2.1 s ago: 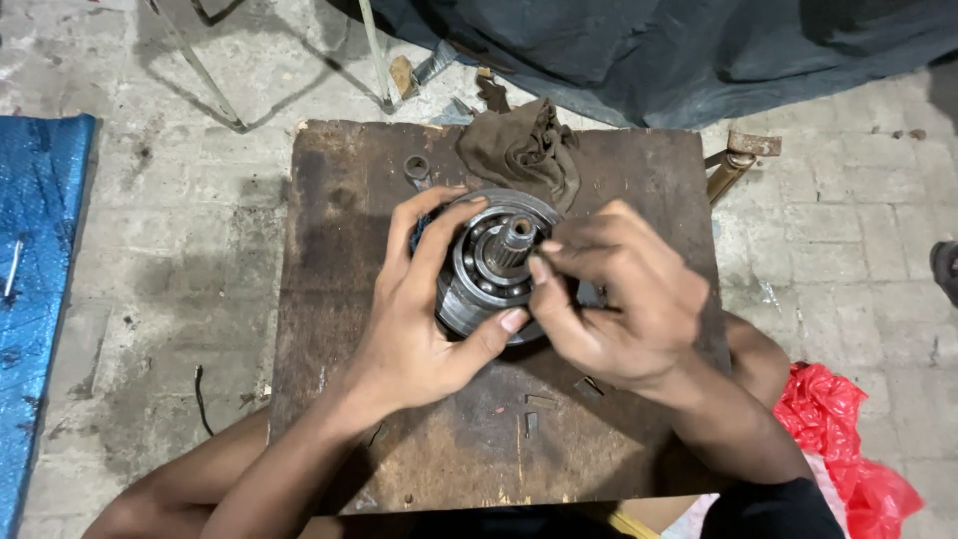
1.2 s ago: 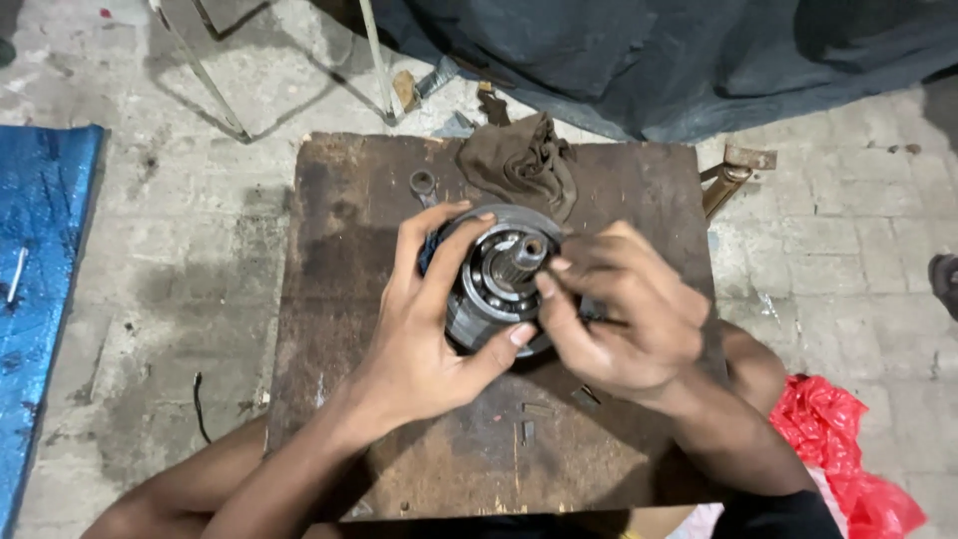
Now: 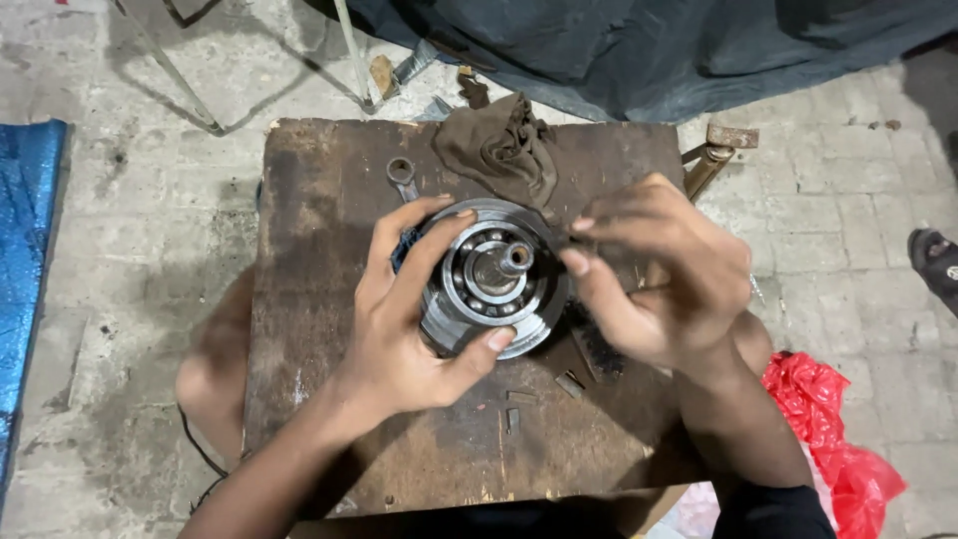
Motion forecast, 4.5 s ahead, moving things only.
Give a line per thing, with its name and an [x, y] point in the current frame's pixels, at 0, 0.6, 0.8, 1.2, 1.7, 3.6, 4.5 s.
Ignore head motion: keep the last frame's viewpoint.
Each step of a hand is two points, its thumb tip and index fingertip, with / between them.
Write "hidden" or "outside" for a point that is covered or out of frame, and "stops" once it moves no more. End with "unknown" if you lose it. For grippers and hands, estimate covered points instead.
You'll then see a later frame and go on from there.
small folded piece of sandpaper: [566, 240] [544, 317] [564, 271] [522, 332] [545, 322] [525, 328] [533, 322]
right hand: [571, 254]/[592, 240] [523, 383]/[545, 309] [569, 312]/[567, 286] [525, 366]/[532, 339] [550, 353]/[557, 343] [556, 360]/[549, 323] [549, 349]/[545, 324]

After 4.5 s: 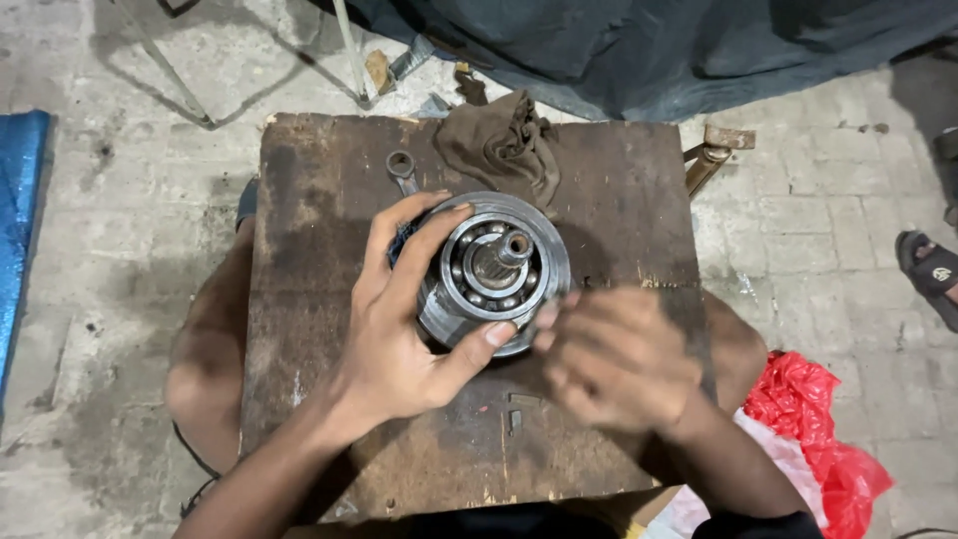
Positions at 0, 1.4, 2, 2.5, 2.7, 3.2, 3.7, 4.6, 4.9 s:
steel crankshaft with bearing and connecting rod: [491, 271] [476, 279] [496, 265] [499, 255] [500, 250] [500, 256] [501, 254] [497, 261] [479, 237]
small blue cloth: [398, 243] [385, 242] [400, 277] [411, 302] [416, 306] [417, 313] [419, 316] [412, 318] [388, 298]
small folded piece of sandpaper: [536, 325] [545, 287] [566, 273] [554, 297] [551, 297] [530, 327] hidden hidden hidden
left hand: [502, 326]/[463, 214] [499, 389]/[464, 214] [502, 359]/[448, 202] [505, 338]/[453, 232] [497, 319]/[486, 286] [501, 333]/[428, 229] [505, 339]/[432, 226] [490, 306]/[489, 351] [455, 334]/[403, 213]
right hand: [552, 352]/[548, 327] [551, 319]/[542, 314] [571, 320]/[561, 304] [572, 315]/[564, 307] [570, 307]/[566, 305] [561, 389]/[556, 347] [566, 352]/[555, 333] [623, 221]/[617, 205] [573, 293]/[570, 263]

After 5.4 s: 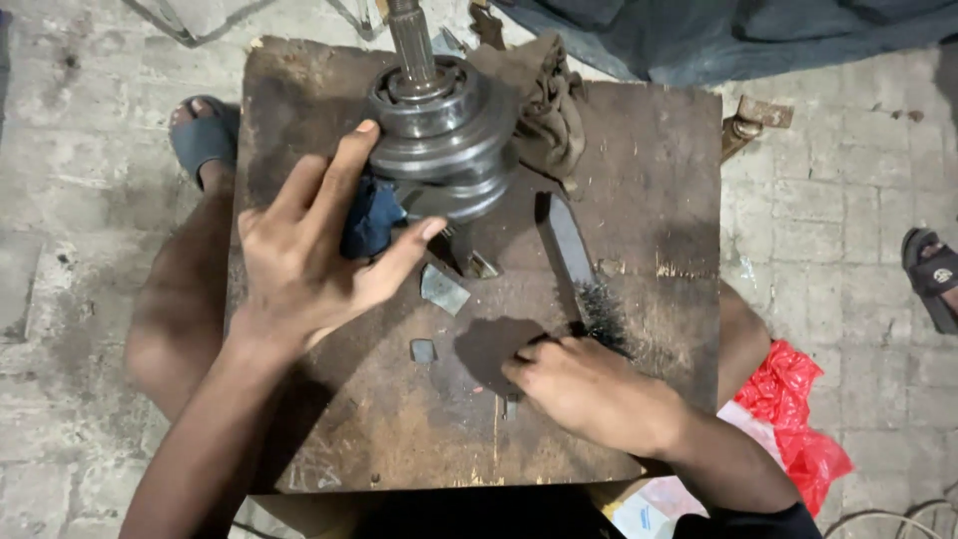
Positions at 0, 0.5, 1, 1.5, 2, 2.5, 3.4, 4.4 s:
steel crankshaft with bearing and connecting rod: [442, 147] [421, 158] [412, 168] [410, 197] [478, 252] [539, 360] [531, 453] [519, 429]
small blue cloth: [373, 217] [390, 198] [314, 107] [356, 98] [433, 165] [566, 305] [584, 352] [577, 323]
left hand: [434, 216]/[362, 125] [418, 209]/[356, 148] [348, 58]/[321, 123] [391, 88]/[386, 87] [466, 126]/[461, 117] [660, 315]/[639, 282] [725, 367]/[648, 358] [705, 338]/[648, 341]
right hand: [537, 391]/[515, 363] [464, 263]/[489, 252] [464, 274]/[481, 251] [470, 301]/[487, 280] [512, 320]/[521, 315] [510, 365]/[494, 296] [564, 413]/[566, 406] [625, 331]/[620, 327]

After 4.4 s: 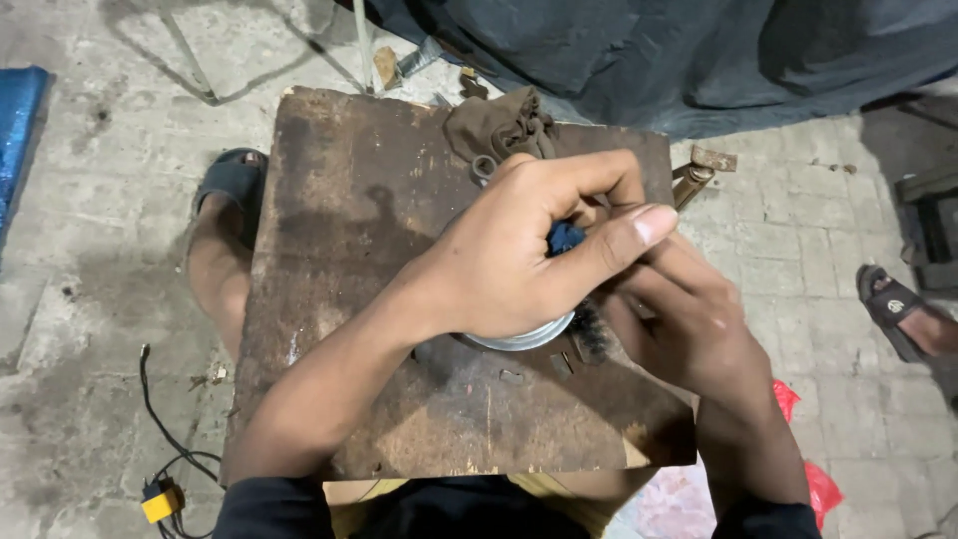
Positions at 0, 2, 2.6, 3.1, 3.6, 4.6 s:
steel crankshaft with bearing and connecting rod: [521, 328] [532, 335] [530, 335] [537, 327] [542, 327] [558, 302]
small blue cloth: [564, 238] [574, 229] [569, 230] [565, 212] [568, 215] [582, 190]
left hand: [657, 226]/[620, 257] [662, 192]/[640, 215] [666, 198]/[627, 214] [652, 167]/[612, 183] [639, 181]/[625, 195] [631, 174]/[623, 172]
right hand: [608, 298]/[603, 290] [661, 283]/[660, 276] [582, 352]/[573, 327] [574, 354]/[573, 326] [550, 379]/[574, 316] [579, 343]/[586, 291]

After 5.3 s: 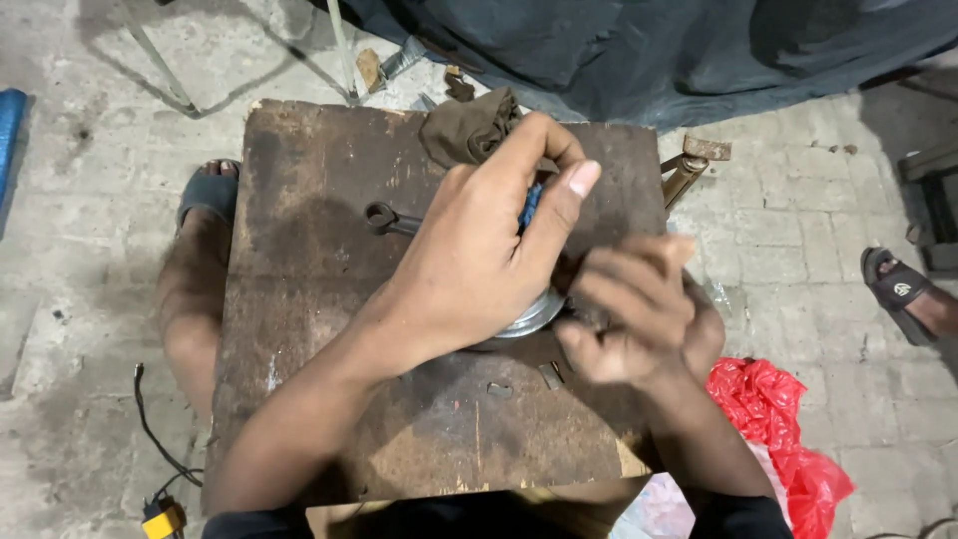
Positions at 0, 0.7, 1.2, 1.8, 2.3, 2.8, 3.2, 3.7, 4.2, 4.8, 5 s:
steel crankshaft with bearing and connecting rod: [524, 314] [502, 339] [482, 311] [493, 320] [500, 313] [501, 296] [505, 305] [531, 295] [505, 290] [529, 297] [514, 308]
small blue cloth: [530, 205] [535, 230] [522, 232] [539, 225] [524, 214] [511, 182] [532, 197] [538, 202] [515, 170] [534, 220] [541, 239]
small folded piece of sandpaper: hidden hidden hidden hidden [530, 309] [546, 293] [548, 280] [490, 336] [435, 389] [489, 350] [512, 333]
left hand: [583, 181]/[576, 178] [576, 221]/[576, 181] [580, 268]/[567, 259] [589, 212]/[562, 212] [572, 181]/[558, 182] [569, 160]/[546, 153] [590, 176]/[560, 167] [590, 173]/[555, 168] [558, 138]/[530, 134] [568, 175]/[552, 178] [587, 238]/[543, 234]
right hand: [554, 341]/[563, 296] [537, 383]/[538, 312] [547, 380]/[538, 332] [541, 372]/[541, 308] [549, 372]/[543, 292] [543, 355]/[550, 301] [554, 301]/[559, 282] [534, 369]/[518, 340] [549, 325]/[554, 310] [468, 417]/[426, 402] [479, 458]/[462, 457]

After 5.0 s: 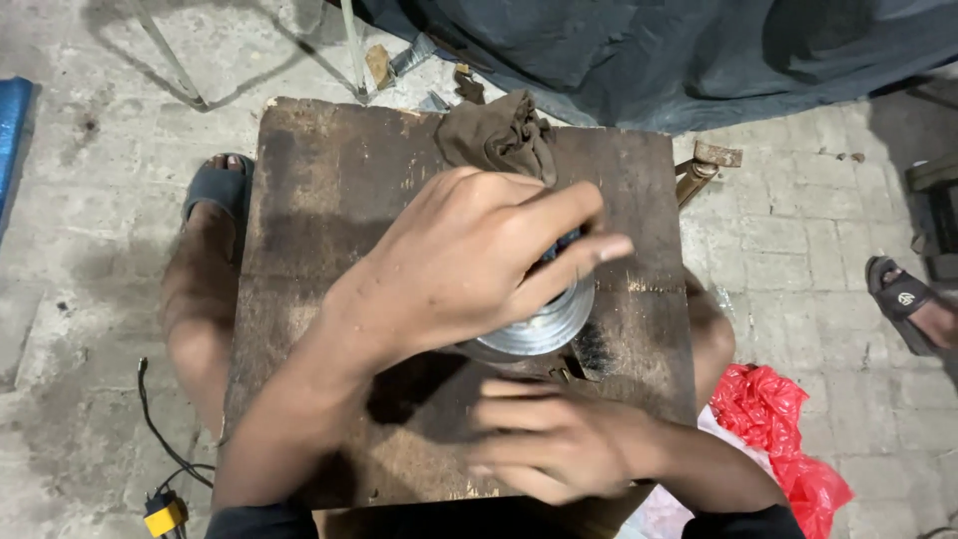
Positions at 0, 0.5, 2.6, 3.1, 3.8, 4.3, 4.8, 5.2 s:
steel crankshaft with bearing and connecting rod: [534, 311] [536, 325] [564, 292] [560, 292] [542, 313] [535, 308] [523, 312] [518, 318]
small blue cloth: [563, 243] [571, 230] [559, 192] [567, 184] [570, 214] [552, 231] [537, 238] [515, 253]
small folded piece of sandpaper: [527, 335] [583, 296] [546, 322] hidden hidden hidden hidden hidden
left hand: [611, 242]/[564, 237] [613, 226]/[594, 224] [590, 176]/[568, 167] [596, 174]/[579, 165] [600, 211]/[581, 188] [581, 234]/[561, 212] [570, 234]/[549, 218] [563, 266]/[546, 248]
right hand: [491, 459]/[474, 458] [587, 305]/[585, 302] [616, 350]/[596, 325] [637, 344]/[629, 297] [580, 310]/[578, 300] [583, 313]/[571, 320] [575, 321]/[559, 323] [583, 348]/[589, 286]

